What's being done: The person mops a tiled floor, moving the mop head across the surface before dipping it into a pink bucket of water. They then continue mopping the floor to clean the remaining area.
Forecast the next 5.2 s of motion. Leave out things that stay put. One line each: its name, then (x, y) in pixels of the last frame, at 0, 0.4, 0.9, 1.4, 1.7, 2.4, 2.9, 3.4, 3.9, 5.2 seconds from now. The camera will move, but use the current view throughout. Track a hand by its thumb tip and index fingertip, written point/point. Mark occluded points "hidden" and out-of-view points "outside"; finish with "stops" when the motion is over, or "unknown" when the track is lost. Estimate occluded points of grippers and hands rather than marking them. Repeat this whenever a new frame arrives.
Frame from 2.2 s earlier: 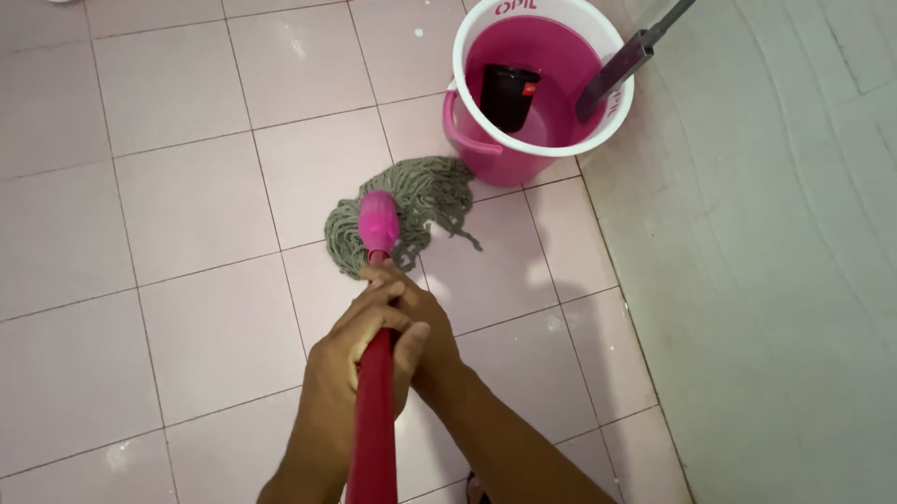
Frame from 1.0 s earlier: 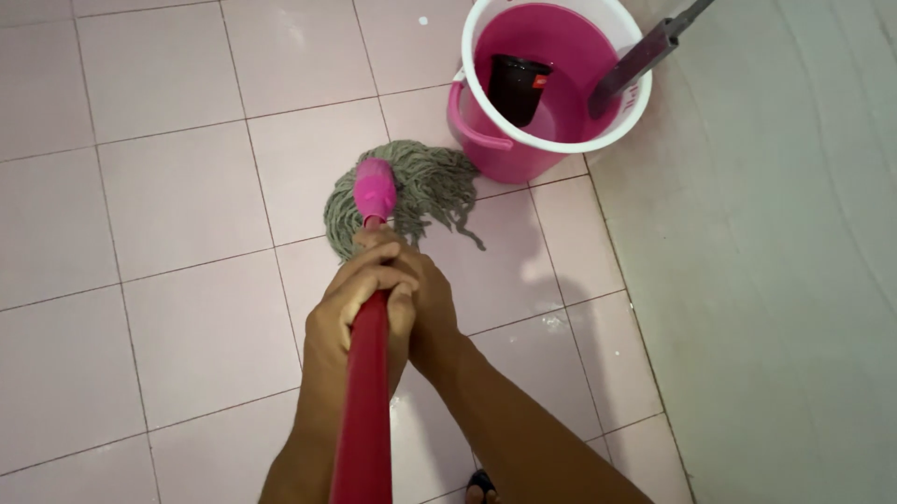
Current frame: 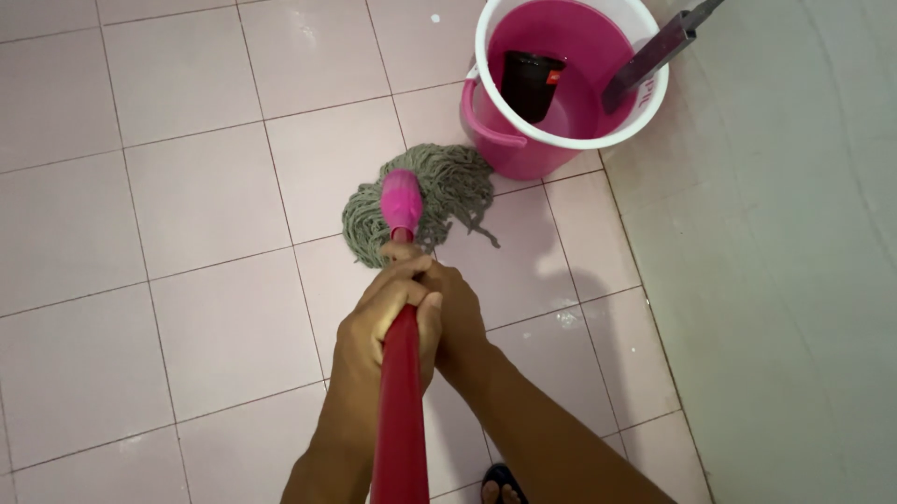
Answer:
string mop with red handle: (402, 210) (400, 188) (398, 182) (402, 186) (407, 188) (413, 190) (411, 178) (414, 177) (418, 181) (419, 184)
left hand: (438, 299)/(437, 316) (433, 266)/(426, 279) (443, 247)/(428, 272) (444, 253)/(429, 282) (441, 259)/(436, 286) (439, 261)/(438, 280) (434, 254)/(433, 274) (436, 257)/(435, 278) (440, 256)/(442, 272) (438, 258)/(442, 274)
right hand: (384, 290)/(385, 251) (380, 272)/(386, 232) (379, 259)/(384, 219) (396, 254)/(387, 239) (389, 265)/(390, 235) (391, 266)/(395, 230) (388, 261)/(394, 224) (394, 261)/(393, 229) stops

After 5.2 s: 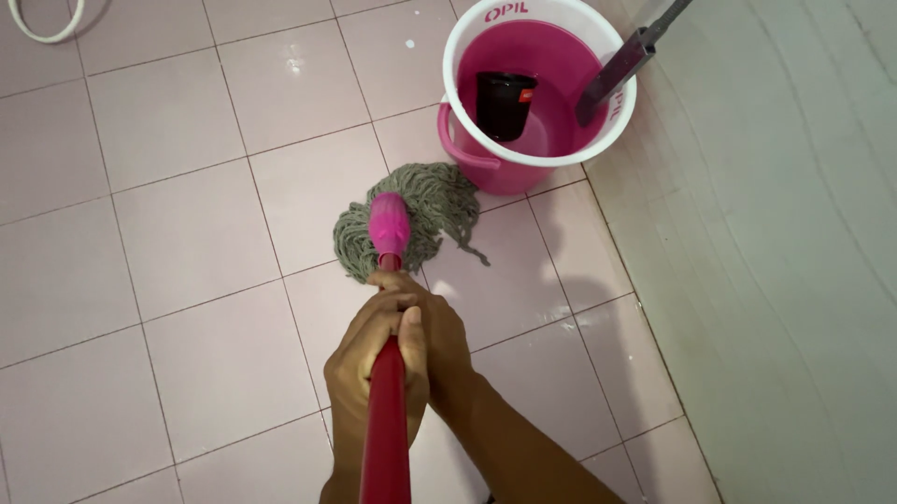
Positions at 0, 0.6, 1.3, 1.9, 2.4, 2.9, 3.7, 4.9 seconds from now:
string mop with red handle: (390, 234) (391, 237) (402, 238) (397, 238) (385, 251) (363, 276) (325, 297) (318, 298)
left hand: (412, 310)/(418, 326) (415, 310)/(420, 323) (419, 320)/(422, 335) (424, 314)/(422, 326) (413, 341)/(409, 348) (393, 369)/(385, 369) (362, 390)/(364, 396) (361, 383)/(360, 390)
right hand: (370, 317)/(374, 280) (372, 319)/(379, 278) (384, 309)/(375, 284) (373, 312)/(373, 277) (363, 326)/(362, 293) (352, 361)/(340, 325) (319, 384)/(313, 348) (316, 376)/(313, 354)

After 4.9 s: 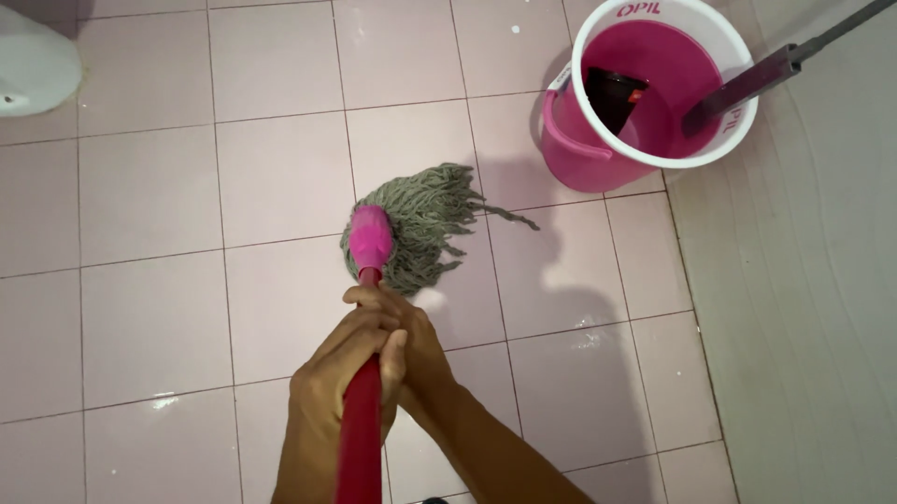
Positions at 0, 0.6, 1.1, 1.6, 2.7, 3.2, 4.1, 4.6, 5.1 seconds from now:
string mop with red handle: (370, 248) (351, 235) (338, 224) (327, 198) (335, 188) (336, 182) (347, 198) (335, 210) (328, 208)
left hand: (399, 333)/(396, 341) (382, 309)/(383, 313) (370, 294)/(368, 314) (363, 302)/(364, 298) (354, 282)/(338, 298) (353, 266)/(332, 292) (362, 293)/(355, 300) (361, 301)/(352, 315) (361, 299)/(347, 310)
right hand: (353, 324)/(353, 302) (353, 292)/(331, 282) (319, 299)/(320, 271) (308, 274)/(319, 257) (326, 263)/(334, 246) (322, 250)/(330, 217) (329, 268)/(330, 246) (316, 280)/(319, 258) (316, 284)/(316, 256)

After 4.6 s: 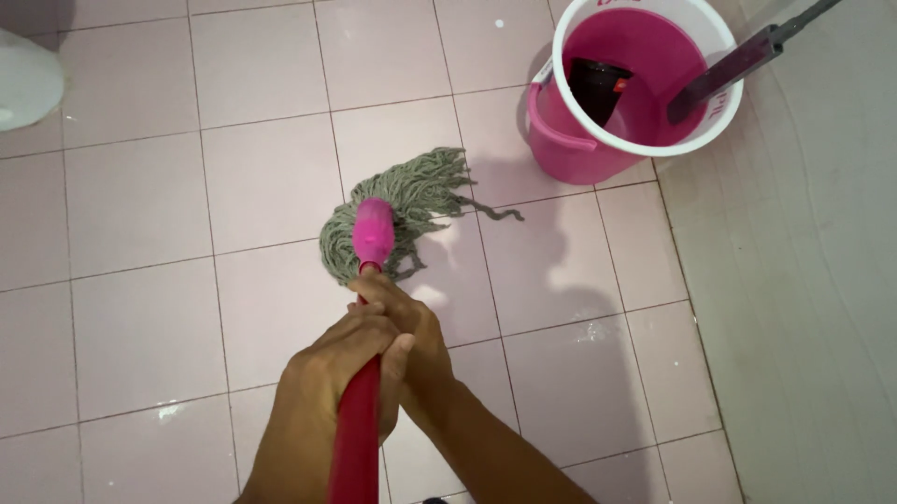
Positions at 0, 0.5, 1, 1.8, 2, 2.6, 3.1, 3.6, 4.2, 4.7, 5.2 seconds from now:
string mop with red handle: (373, 242) (366, 240) (353, 241) (350, 238) (350, 233) (362, 247) (357, 248) (355, 250) (357, 241) stops
left hand: (407, 340)/(396, 352) (407, 338)/(393, 349) (397, 330)/(382, 361) (390, 313)/(385, 330) (384, 303)/(382, 331) (395, 326)/(394, 345) (383, 316)/(385, 327) (385, 322)/(381, 320) (393, 318)/(390, 324) (399, 320)/(387, 342) (394, 316)/(385, 327)
right hand: (353, 311)/(354, 287) (352, 314)/(350, 285) (340, 308)/(344, 278) (338, 305)/(333, 270) (340, 300)/(334, 265) (355, 312)/(351, 285) (353, 313)/(337, 288) (342, 325)/(341, 290) (349, 307)/(348, 284) (345, 311)/(346, 302) (345, 306)/(340, 282)

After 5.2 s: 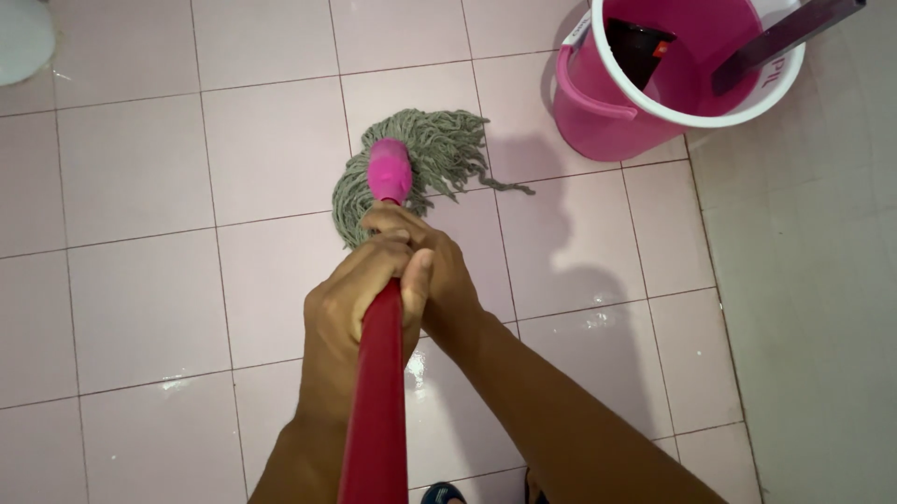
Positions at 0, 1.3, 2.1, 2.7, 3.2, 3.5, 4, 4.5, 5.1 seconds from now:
string mop with red handle: (390, 179) (385, 174) (411, 188) (415, 180) (411, 166) (412, 171) (427, 179) (424, 196) (368, 215)
left hand: (427, 256)/(416, 268) (420, 252)/(409, 262) (453, 294)/(437, 309) (456, 276)/(436, 288) (458, 268)/(435, 295) (462, 265)/(429, 296) (464, 281)/(443, 312) (459, 303)/(436, 329) (408, 312)/(396, 342)
right hand: (373, 248)/(368, 224) (363, 254)/(362, 218) (386, 265)/(388, 243) (391, 260)/(394, 224) (386, 238)/(388, 226) (377, 249)/(382, 227) (384, 260)/(393, 238) (388, 285)/(388, 271) (354, 298)/(354, 279)

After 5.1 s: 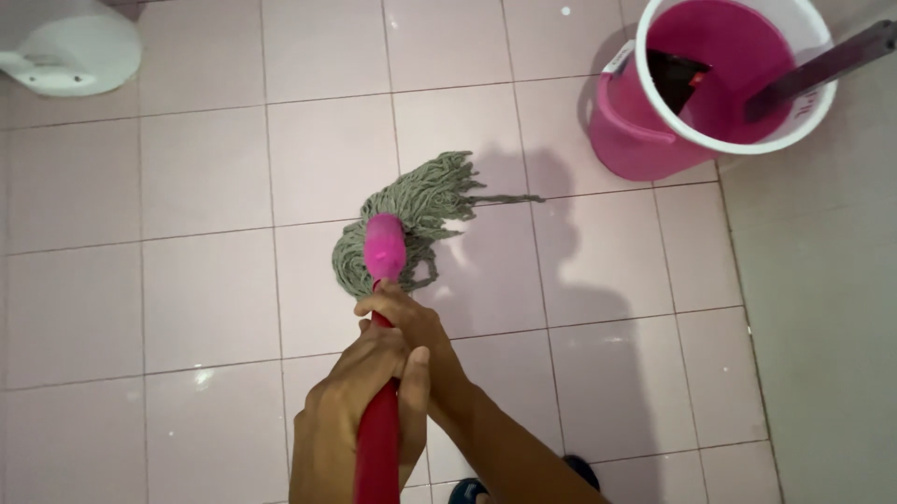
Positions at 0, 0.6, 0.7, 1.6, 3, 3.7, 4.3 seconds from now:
string mop with red handle: (384, 258) (342, 266) (341, 269) (322, 282) (319, 286) (321, 279) (312, 279)
left hand: (415, 353)/(402, 379) (381, 359)/(380, 380) (381, 357)/(379, 379) (368, 349)/(372, 371) (364, 346)/(370, 358) (391, 343)/(380, 365) (372, 346)/(368, 354)
right hand: (365, 330)/(367, 312) (344, 361)/(327, 331) (331, 351)/(326, 333) (329, 362)/(320, 349) (332, 357)/(322, 346) (327, 348)/(325, 338) (329, 351)/(320, 335)

